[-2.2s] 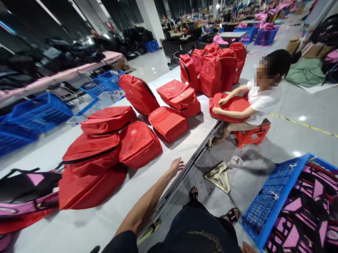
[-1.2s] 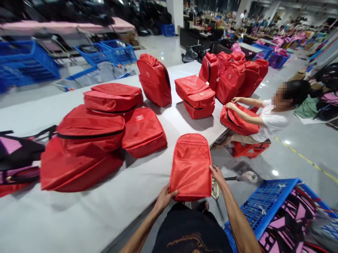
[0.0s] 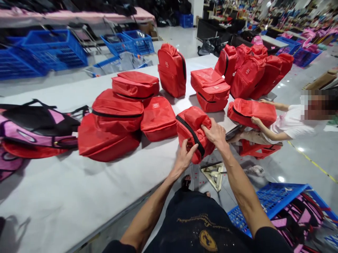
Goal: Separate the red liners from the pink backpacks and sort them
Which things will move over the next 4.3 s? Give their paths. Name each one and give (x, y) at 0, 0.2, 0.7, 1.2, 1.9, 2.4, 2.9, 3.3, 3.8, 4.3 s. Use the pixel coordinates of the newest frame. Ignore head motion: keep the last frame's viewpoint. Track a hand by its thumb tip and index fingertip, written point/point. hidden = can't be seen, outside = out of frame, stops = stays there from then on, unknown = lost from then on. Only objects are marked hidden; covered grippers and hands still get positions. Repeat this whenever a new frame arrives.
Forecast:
pink backpack with red liner: (194, 132) (195, 132) (194, 131) (195, 133) (190, 138) (182, 150) (219, 171) (258, 174) (276, 165) (266, 166)
left hand: (196, 145)/(193, 142) (196, 147)/(192, 150) unknown
right hand: (203, 126)/(207, 122) (203, 125)/(208, 123) (203, 126)/(208, 124) (203, 127)/(209, 125) (204, 133)/(207, 129) (182, 148)/(183, 129) (240, 177)/(241, 169) (279, 199)/(276, 191) (276, 159)/(275, 172) (278, 156)/(276, 167)

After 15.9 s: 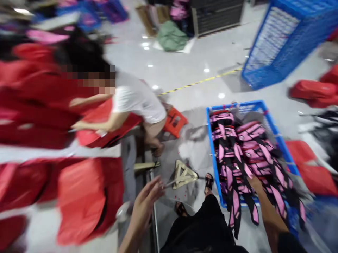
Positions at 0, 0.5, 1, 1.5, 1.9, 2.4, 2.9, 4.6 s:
pink backpack with red liner: (87, 199) (92, 198) (76, 232) outside outside outside outside outside
left hand: (160, 183)/(160, 178) (74, 237)/(77, 239) unknown

